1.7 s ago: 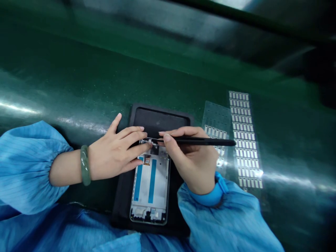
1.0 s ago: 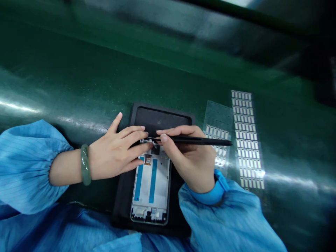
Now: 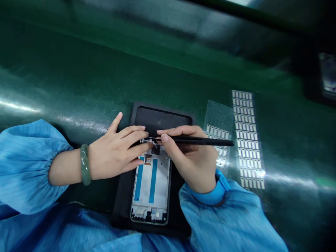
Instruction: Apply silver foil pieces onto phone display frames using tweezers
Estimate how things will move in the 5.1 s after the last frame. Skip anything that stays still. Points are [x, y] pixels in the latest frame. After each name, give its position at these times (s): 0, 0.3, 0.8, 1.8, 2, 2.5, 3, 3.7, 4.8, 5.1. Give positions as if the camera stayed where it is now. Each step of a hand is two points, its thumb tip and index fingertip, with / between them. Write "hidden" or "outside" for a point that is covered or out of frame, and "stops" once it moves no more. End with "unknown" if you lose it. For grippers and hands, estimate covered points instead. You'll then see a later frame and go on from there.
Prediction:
black tweezers: [192, 141] [191, 140] [190, 139] [190, 140] [190, 140] [188, 140] [186, 142] [187, 142] [221, 148] [241, 158]
left hand: [142, 156]/[151, 146] [142, 156]/[151, 145] [142, 155]/[151, 146] [142, 156]/[151, 145] [141, 155]/[151, 146] [141, 155]/[151, 145] [141, 155]/[150, 145] [142, 158]/[150, 145] [144, 157]/[149, 134] [144, 156]/[146, 137]
right hand: [162, 136]/[168, 134] [162, 136]/[168, 134] [161, 135]/[168, 133] [162, 135]/[168, 134] [161, 135]/[167, 133] [159, 137]/[165, 133] [157, 138]/[162, 133] [161, 136]/[165, 134] [187, 135]/[195, 136] [201, 144]/[206, 141]

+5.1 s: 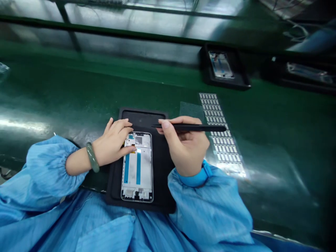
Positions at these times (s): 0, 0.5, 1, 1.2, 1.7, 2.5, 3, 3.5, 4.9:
black tweezers: [188, 127] [199, 131] [196, 132] [192, 135] [182, 140] [210, 135] [213, 137] [203, 137] [268, 157]
phone display frame: [138, 167] [140, 170] [143, 198] [144, 196] [144, 192] [141, 175] [139, 165] [144, 175] [141, 158]
left hand: [134, 147]/[134, 131] [138, 140]/[135, 135] [148, 147]/[145, 144] [149, 151]/[147, 147] [146, 150]/[145, 145] [144, 137]/[145, 132] [124, 162]/[126, 163] [131, 162]/[135, 165] [174, 214]/[179, 183]
right hand: [164, 123]/[168, 122] [177, 125]/[182, 123] [177, 127]/[181, 125] [166, 133]/[174, 129] [155, 140]/[160, 137] [188, 127]/[195, 127] [188, 127]/[193, 128] [179, 129]/[185, 128] [245, 139]/[243, 141]

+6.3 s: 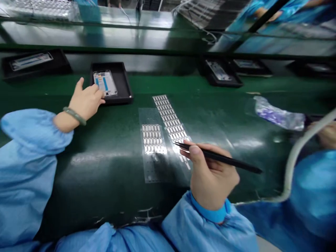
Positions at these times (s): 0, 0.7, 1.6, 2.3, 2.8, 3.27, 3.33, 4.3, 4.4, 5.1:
black tweezers: [216, 157] [230, 168] [213, 187] [214, 187] [220, 171] [218, 168] [223, 169] [120, 139] [119, 140] [116, 144]
phone display frame: [105, 83] [106, 169] [108, 179] stops
black tray: [111, 83] [114, 175] [112, 170] stops
long sheet of silver foil pieces: [172, 126] [172, 126] [172, 126] [171, 127] [179, 130] [180, 130] [180, 129] [177, 128] stops
small silver foil piece: hidden [188, 166] hidden hidden [186, 168] [192, 169] [197, 171] [96, 143] [95, 145] [92, 146]
left hand: [104, 100]/[102, 99] [131, 214]/[132, 204] [175, 200]/[186, 181] [176, 201]/[186, 181] [177, 202]/[187, 182] [176, 201]/[187, 183] [177, 202]/[189, 184] [92, 160]/[95, 152] [91, 159]/[94, 153] [91, 158]/[94, 155]
right hand: [189, 145]/[195, 144] [215, 157]/[211, 159] [222, 173]/[210, 181] [214, 170]/[207, 184] [207, 161]/[209, 165] [206, 160]/[207, 163] [211, 159]/[210, 163] [107, 136]/[118, 138] [106, 138]/[116, 140] [103, 144]/[111, 144]

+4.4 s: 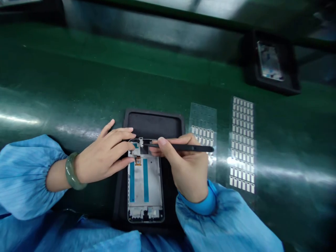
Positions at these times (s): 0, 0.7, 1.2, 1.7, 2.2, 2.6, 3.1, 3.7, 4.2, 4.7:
black tweezers: [177, 147] [174, 151] [174, 151] [174, 156] [188, 140] [174, 133] [172, 136] [171, 138] [173, 142] [171, 141]
right hand: [159, 139]/[169, 143] [152, 143]/[164, 147] [152, 145]/[162, 147] [150, 149]/[161, 149] [161, 135]/[173, 132] [152, 133]/[161, 130] [149, 135]/[157, 132] [148, 137]/[156, 134] [149, 139]/[157, 135] [148, 139]/[155, 137]

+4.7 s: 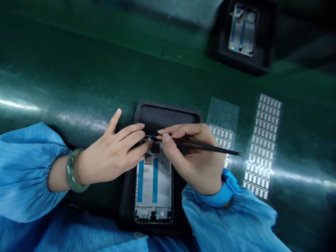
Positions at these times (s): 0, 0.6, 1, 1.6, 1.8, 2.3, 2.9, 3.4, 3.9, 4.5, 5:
black tweezers: [194, 144] [195, 144] [188, 139] [191, 140] [198, 141] [189, 142] [192, 138] outside outside outside outside
phone display frame: [154, 180] [154, 180] [154, 180] [154, 180] [154, 180] [154, 180] [154, 180] [153, 168] [79, 129] outside outside
black tray: [162, 169] [162, 169] [162, 169] [162, 169] [162, 169] [162, 169] [162, 169] [163, 171] [94, 129] outside outside
phone display frame: [243, 29] [243, 29] [243, 29] [243, 29] [243, 29] [243, 29] [243, 29] [243, 29] [243, 29] [243, 29] outside
black tray: [245, 34] [245, 34] [245, 34] [245, 34] [245, 34] [245, 34] [245, 34] [245, 34] [245, 34] [245, 34] outside
left hand: [142, 154]/[149, 144] [142, 152]/[150, 143] [142, 153]/[149, 143] [142, 153]/[149, 144] [141, 153]/[150, 143] [142, 152]/[149, 144] [141, 151]/[149, 142] [176, 232]/[197, 227] [142, 137]/[126, 121] [103, 13]/[105, 8] [159, 46]/[159, 56]
right hand: [163, 138]/[173, 137] [163, 135]/[174, 134] [159, 134]/[165, 134] [161, 133]/[170, 132] [167, 132]/[175, 133] [163, 134]/[170, 134] [169, 130]/[179, 130] [307, 173]/[327, 184] [316, 186]/[326, 192] [298, 188]/[335, 202] [277, 189]/[324, 204]

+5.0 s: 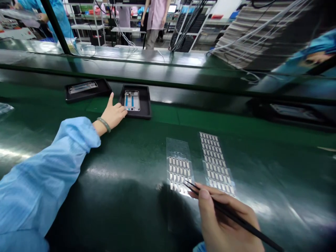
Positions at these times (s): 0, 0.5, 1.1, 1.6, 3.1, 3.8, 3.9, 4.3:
black tweezers: [232, 215] [261, 221] outside outside outside outside outside outside
phone display frame: [132, 100] [137, 195] [129, 210] stops
black tray: [135, 102] [142, 202] [134, 208] stops
long sheet of silver foil pieces: [217, 165] [217, 165] [217, 165] [212, 173] [187, 167] [187, 165] stops
left hand: [124, 114]/[127, 118] outside outside/[210, 249] outside outside outside/[226, 251] outside/[227, 250] outside/[226, 249]
right hand: [196, 194]/[214, 197] [232, 199]/[240, 204] [284, 250]/[273, 248] [273, 250]/[255, 245] [278, 246]/[259, 240] [284, 242]/[259, 238] [271, 239]/[246, 232] [259, 232]/[242, 230]

